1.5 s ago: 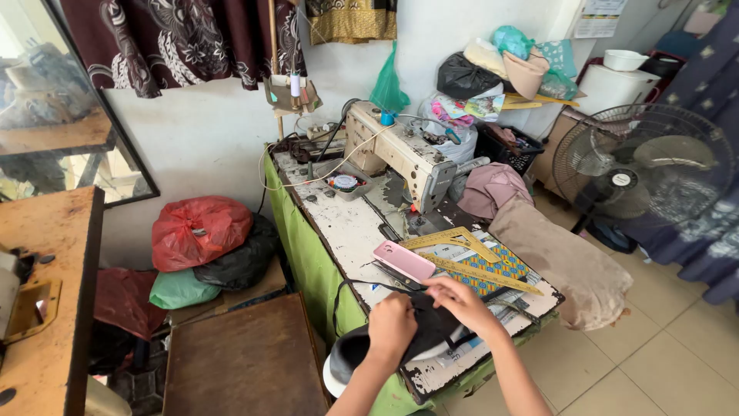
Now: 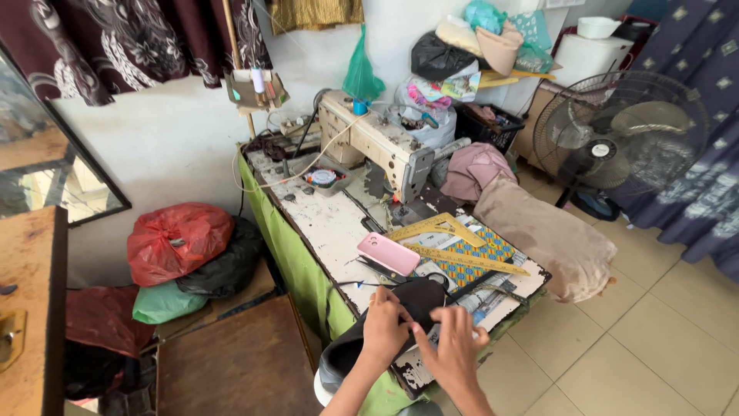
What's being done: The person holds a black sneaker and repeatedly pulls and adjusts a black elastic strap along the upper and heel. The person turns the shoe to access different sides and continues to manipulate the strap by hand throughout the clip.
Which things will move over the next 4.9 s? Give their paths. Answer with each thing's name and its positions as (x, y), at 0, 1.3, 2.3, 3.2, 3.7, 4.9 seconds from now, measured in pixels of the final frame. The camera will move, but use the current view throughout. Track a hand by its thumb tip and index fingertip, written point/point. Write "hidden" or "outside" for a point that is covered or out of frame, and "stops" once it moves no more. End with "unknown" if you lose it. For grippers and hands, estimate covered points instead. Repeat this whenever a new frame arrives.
black sneaker with white sole: (387, 329) (393, 334) (401, 342) (400, 340) (403, 336) (399, 344)
black strap-like shoelace: (328, 306) (343, 374) (347, 375) (345, 367) (341, 351) (381, 299)
left hand: (410, 329)/(408, 323) (387, 316)/(385, 317) (360, 313)/(360, 302) (380, 318)/(372, 305) (392, 334)/(365, 300) (381, 297)/(378, 295)
right hand: (418, 327)/(435, 321) (398, 295)/(403, 290) (386, 305)/(385, 302) (386, 310)/(383, 305) (383, 313)/(383, 308) (390, 307)/(390, 303)

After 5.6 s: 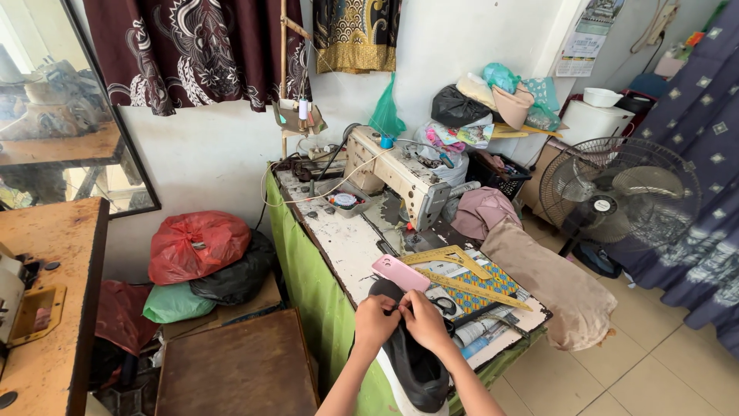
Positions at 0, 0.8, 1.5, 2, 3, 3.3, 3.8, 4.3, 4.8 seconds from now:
black sneaker with white sole: (408, 351) (408, 352) (407, 349) (409, 350) (387, 366) (388, 366) (432, 359) (428, 349) (428, 347)
black strap-like shoelace: (393, 309) (346, 356) (391, 304) (346, 354) (354, 371) (375, 332) (392, 329) (340, 260) (337, 234)
left hand: (396, 312)/(390, 305) (392, 308)/(382, 297) (400, 317)/(392, 301) (414, 325)/(394, 302) (351, 324)/(366, 330) (370, 342)/(376, 359) (389, 335)/(368, 322) (301, 244)/(302, 237) (312, 217)/(318, 194)
right hand: (401, 308)/(406, 303) (396, 304)/(397, 302) (394, 302)/(393, 300) (399, 296)/(399, 297) (398, 320)/(396, 325) (392, 327)/(392, 332) (413, 302)/(411, 305) (401, 304)/(398, 310) (403, 303)/(400, 310)

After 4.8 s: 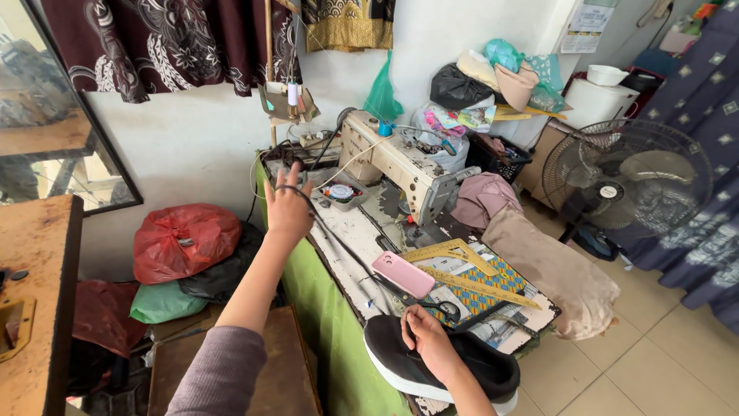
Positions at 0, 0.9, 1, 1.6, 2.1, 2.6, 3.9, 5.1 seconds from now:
black sneaker with white sole: (439, 363) (443, 369) (443, 362) (447, 372) (456, 362) (454, 365) (456, 370) (418, 352)
black strap-like shoelace: (335, 237) (356, 273) (362, 289) (376, 293) (375, 303) (371, 308) (373, 278) (460, 324)
left hand: (307, 216)/(312, 190) (369, 254)/(370, 250) (377, 299)/(380, 291) (390, 327)/(398, 317) (406, 333)/(407, 330) (407, 333)/(408, 330) (316, 239)/(308, 217) (375, 305)/(359, 280)
right hand: (410, 314)/(406, 321) (420, 311)/(414, 321) (421, 308)/(415, 318) (420, 304)/(411, 306) (430, 304)/(428, 309) (478, 312)/(475, 312) (479, 343)/(481, 332) (536, 306)/(522, 305)

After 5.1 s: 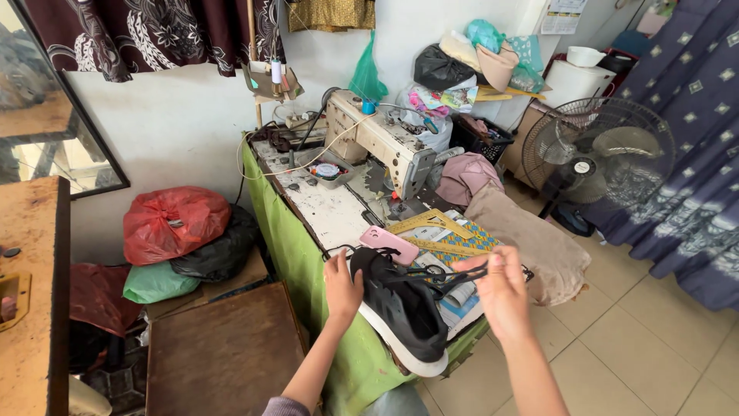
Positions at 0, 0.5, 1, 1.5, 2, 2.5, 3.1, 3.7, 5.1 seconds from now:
black sneaker with white sole: (400, 310) (404, 322) (395, 328) (400, 319) (397, 320) (402, 323) (404, 322) (394, 321) (396, 284)
black strap-like shoelace: (433, 275) (400, 262) (381, 274) (373, 261) (386, 271) (405, 290) (410, 284) (386, 261) (447, 300)
left hand: (359, 270)/(343, 247) (387, 269)/(388, 260) (378, 286)/(383, 262) (393, 295)/(352, 257) (396, 296)/(354, 257) (395, 301)/(359, 258) (396, 295)/(377, 275) (369, 231)/(381, 225) (363, 226)/(355, 229)
right hand: (499, 254)/(487, 254) (448, 226)/(441, 231) (381, 280)/(381, 279) (393, 273)/(395, 284) (401, 288)/(403, 303) (428, 296)/(422, 314) (426, 283)/(422, 295) (408, 294)/(407, 313) (500, 328)/(482, 338)

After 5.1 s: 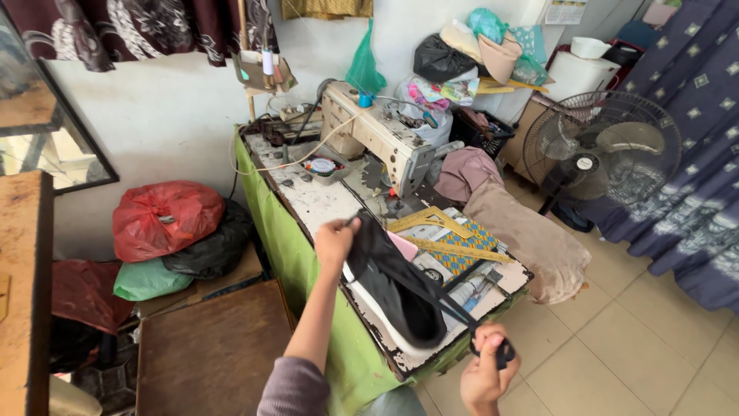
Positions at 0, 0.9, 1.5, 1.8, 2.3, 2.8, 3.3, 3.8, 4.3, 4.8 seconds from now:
black sneaker with white sole: (393, 283) (344, 287) (348, 285) (390, 313) (402, 323) (402, 324) (404, 328) (359, 322) (368, 304) (396, 293)
black strap-like shoelace: (445, 303) (462, 318) (443, 318) (419, 295) (494, 292) (483, 366) (389, 276) (405, 355) (407, 360) (411, 368)
left hand: (359, 223)/(350, 226) (296, 238)/(287, 240) (302, 233)/(292, 235) (358, 244)/(350, 244) (377, 261)/(368, 245) (379, 280)/(375, 278) (386, 278)/(378, 279) (385, 257)/(379, 267) (361, 287)/(340, 265) (387, 291)/(357, 250)
right hand: (500, 336)/(481, 345) (579, 360)/(548, 366) (502, 310)/(491, 317) (424, 308)/(427, 310) (552, 241)/(546, 251) (504, 329)/(514, 314) (390, 280)/(394, 276) (390, 277)/(389, 281) (379, 280)/(386, 269) (404, 279)/(404, 276)

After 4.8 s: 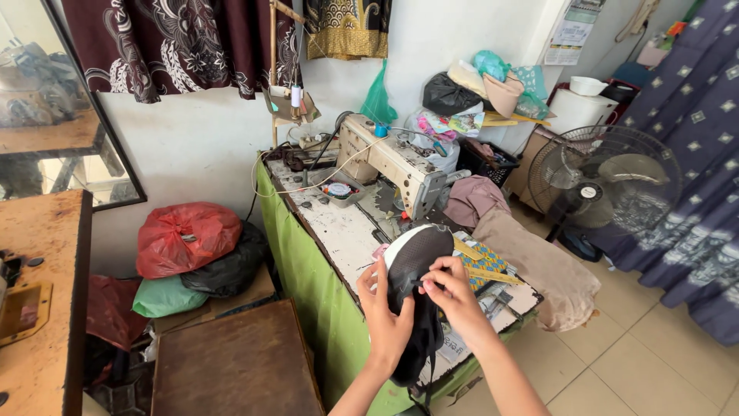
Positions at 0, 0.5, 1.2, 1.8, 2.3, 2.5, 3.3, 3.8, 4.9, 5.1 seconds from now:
black sneaker with white sole: (416, 298) (413, 305) (414, 306) (406, 308) (412, 338) (408, 340) (395, 337) (400, 336) (399, 328) (403, 333)
black strap-like shoelace: (431, 370) (436, 383) (435, 381) (435, 402) (388, 300) (385, 298) (384, 303) (381, 311) (386, 316) (388, 328)
left hand: (408, 297)/(381, 257) (402, 300)/(376, 267) (406, 301)/(376, 267) (400, 300)/(349, 288) (377, 303)/(379, 293) (377, 300)/(380, 295) (379, 295)/(377, 302) (379, 302)/(375, 306) (378, 319)/(369, 313) (379, 321)/(373, 319)
right hand: (423, 285)/(423, 283) (433, 286)/(439, 280) (434, 290)/(442, 282) (430, 307)/(429, 298) (407, 300)/(402, 298) (400, 304)/(399, 299) (390, 309)/(396, 307) (388, 316)/(400, 308) (393, 330)/(405, 317) (393, 337)/(401, 328)

